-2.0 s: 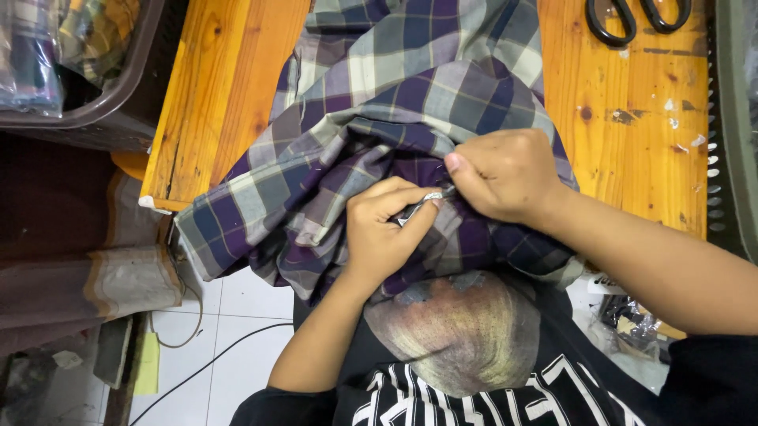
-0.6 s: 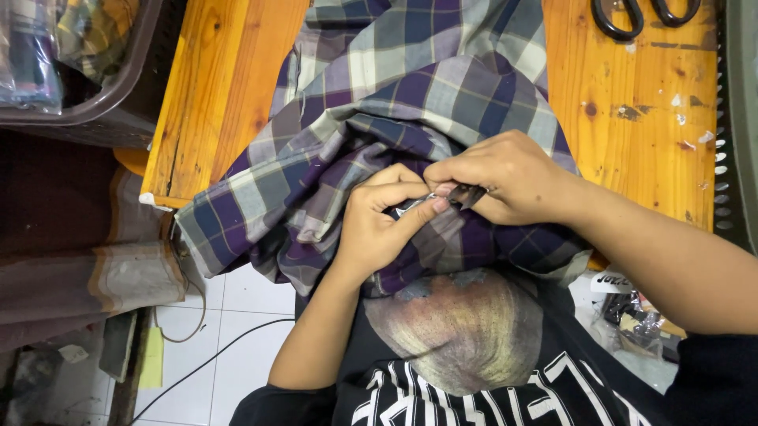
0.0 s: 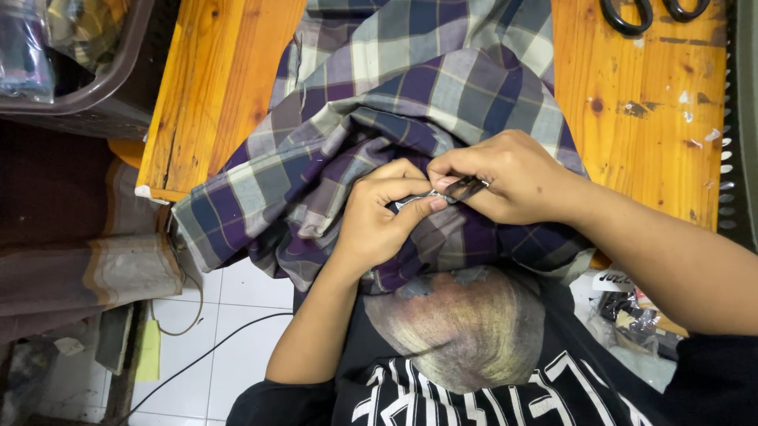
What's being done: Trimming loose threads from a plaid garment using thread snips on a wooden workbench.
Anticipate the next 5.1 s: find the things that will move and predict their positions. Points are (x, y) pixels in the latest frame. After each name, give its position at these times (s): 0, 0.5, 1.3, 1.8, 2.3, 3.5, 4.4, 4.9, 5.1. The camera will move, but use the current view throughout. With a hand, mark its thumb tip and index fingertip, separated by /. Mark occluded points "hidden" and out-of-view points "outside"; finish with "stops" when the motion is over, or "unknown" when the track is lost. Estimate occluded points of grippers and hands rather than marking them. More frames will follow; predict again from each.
purple plaid garment: (405, 123) (408, 122) (437, 119) (444, 120) (441, 121) (439, 121) (434, 118) (428, 119) (428, 119)
small black thread snips: (465, 188) (486, 189) (508, 190) (510, 187) (509, 184) (511, 170) (509, 183) (471, 193) (466, 191)
left hand: (444, 197)/(441, 200) (454, 220)/(448, 217) (442, 206)/(444, 207) (436, 203)/(443, 208) (425, 203)/(435, 200) (391, 209)/(391, 211) (434, 197)/(442, 210) (434, 214)/(434, 207) (427, 213)/(430, 207)
right hand: (438, 181)/(434, 184) (443, 196)/(439, 207) (448, 199)/(446, 197) (451, 195)/(452, 194) (450, 194)/(450, 194) (457, 172)/(460, 171) (453, 191)/(456, 189) (483, 199)/(462, 165) (465, 203)/(451, 171)

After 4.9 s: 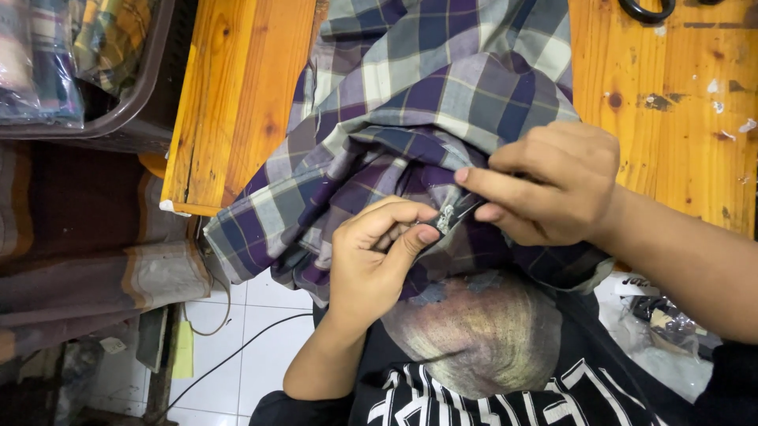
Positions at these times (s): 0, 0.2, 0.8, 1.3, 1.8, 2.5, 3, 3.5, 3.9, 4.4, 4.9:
small black thread snips: (470, 205) (465, 203) (459, 207) (456, 207) (453, 206) (458, 205) (453, 210) (454, 209) (452, 212) (450, 211) (505, 180)
left hand: (435, 225)/(436, 218) (430, 224)/(433, 217) (426, 218)/(432, 214) stops
right hand: (481, 212)/(461, 176) (464, 215)/(450, 183) (454, 219)/(444, 187) (451, 217)/(448, 193) (453, 222)/(436, 188) (456, 216)/(449, 183) (446, 224)/(443, 188) (451, 223)/(445, 184) (452, 224)/(442, 188) (443, 224)/(443, 188) (455, 207)/(447, 173)

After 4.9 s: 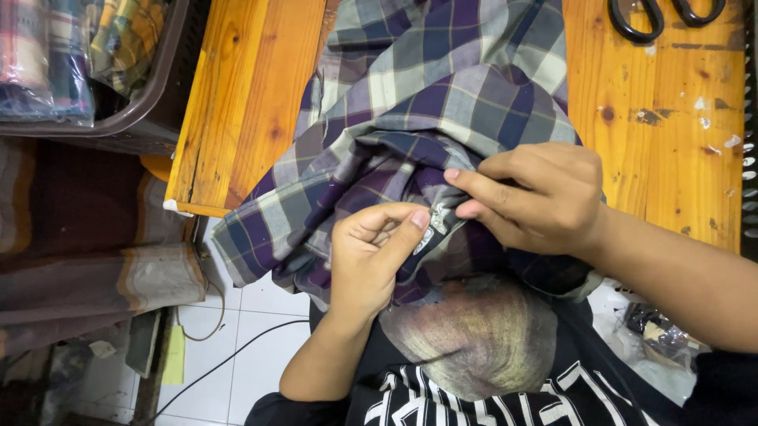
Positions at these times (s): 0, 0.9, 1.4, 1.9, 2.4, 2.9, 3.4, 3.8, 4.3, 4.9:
small black thread snips: (505, 183) (451, 209) (467, 209) (448, 216) (445, 218) hidden hidden hidden hidden (448, 220)
right hand: (457, 209)/(450, 176) (451, 225)/(443, 185) (459, 225)/(452, 184) (445, 226)/(439, 197) (443, 223)/(439, 201) (444, 222)/(440, 205) (442, 224)/(439, 202) (444, 223)/(440, 203) (450, 234)/(450, 193) (443, 231)/(443, 203)

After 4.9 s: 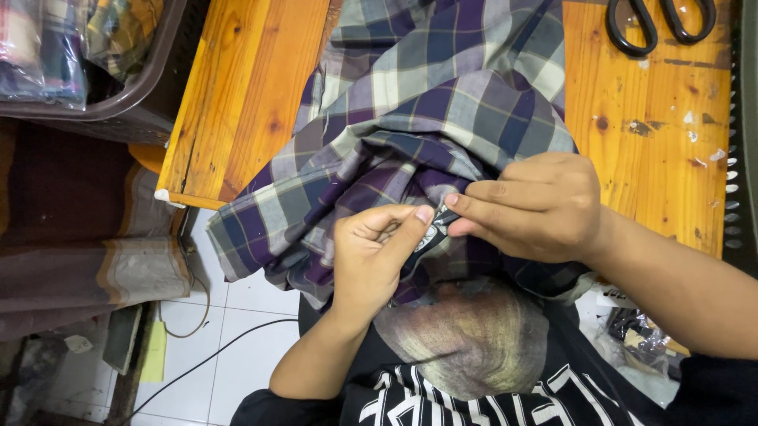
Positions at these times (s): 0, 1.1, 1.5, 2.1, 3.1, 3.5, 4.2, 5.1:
purple plaid garment: (425, 135) (428, 134) (431, 133) (434, 138) (406, 137) (397, 138) (401, 138) (404, 138)
small black thread snips: (451, 218) (479, 220) (519, 188) (491, 189) (503, 171) (494, 201) (436, 232) (428, 233)
left hand: (427, 215)/(435, 214) (427, 213)/(438, 208) (434, 219)/(447, 207) (448, 203)/(455, 194) (426, 227)/(418, 204) (415, 223)/(419, 215) (411, 230)/(413, 228) (412, 227)/(417, 226)
right hand: (446, 229)/(447, 201) (448, 234)/(445, 206) (470, 195)/(466, 189) (448, 211)/(449, 194) (456, 179)/(454, 186) (517, 221)/(472, 154) (445, 223)/(432, 217) (450, 226)/(430, 223)

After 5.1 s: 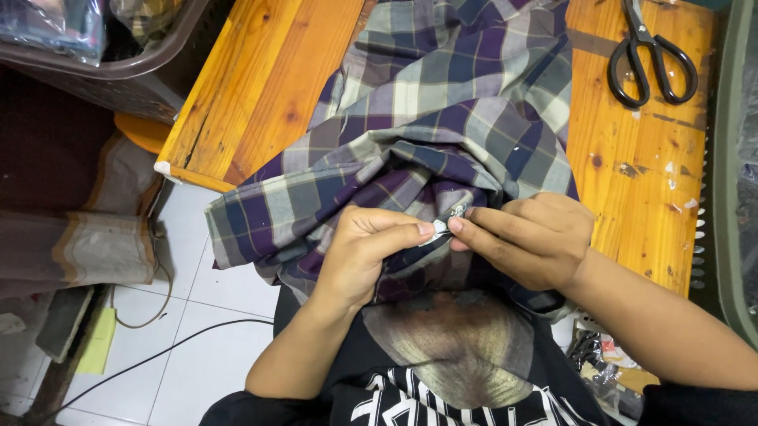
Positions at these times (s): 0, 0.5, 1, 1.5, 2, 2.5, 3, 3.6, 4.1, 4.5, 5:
small black thread snips: (450, 234) (450, 234) (480, 219) (483, 241) (491, 241) (492, 242) (496, 247) (495, 247) (491, 248) (490, 250) (501, 237)
left hand: (429, 230)/(433, 229) (431, 227)/(432, 229) (421, 215)/(425, 215) (427, 210)/(433, 209) (430, 211)/(437, 210) (428, 216)/(435, 214) (430, 222)/(438, 220) (433, 223)/(440, 221) (432, 223)/(439, 224) (432, 223)/(439, 222) (427, 212)/(439, 211)
right hand: (474, 230)/(452, 225) (471, 229)/(448, 223) (467, 222)/(465, 196) (458, 241)/(461, 227) (453, 230)/(459, 225) (453, 231)/(458, 226) (455, 234)/(455, 238) (453, 234)/(454, 238) (452, 235)/(457, 232) (450, 233)/(455, 234) (460, 233)/(473, 212)

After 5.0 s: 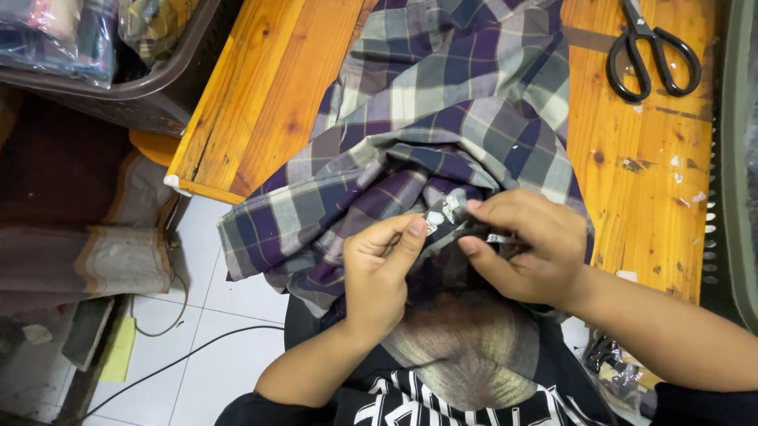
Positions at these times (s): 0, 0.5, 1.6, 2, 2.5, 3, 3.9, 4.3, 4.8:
small black thread snips: (495, 238) (455, 232) (449, 230) (449, 229) (448, 229) (451, 234) (463, 232) (464, 238) hidden
left hand: (421, 216)/(433, 214) (428, 221)/(433, 229) (426, 221)/(435, 225) (429, 218)/(438, 223) (430, 219)/(439, 223) (422, 216)/(429, 226) (438, 226)/(420, 265) (440, 224)/(407, 266) (444, 226)/(436, 260)
right hand: (454, 235)/(466, 214) (460, 229)/(461, 211) (471, 232)/(452, 215) (474, 232)/(451, 215) (461, 234)/(451, 226) (453, 232)/(451, 218) (468, 238)/(460, 213) (471, 244)/(456, 218) (468, 239)/(456, 222)

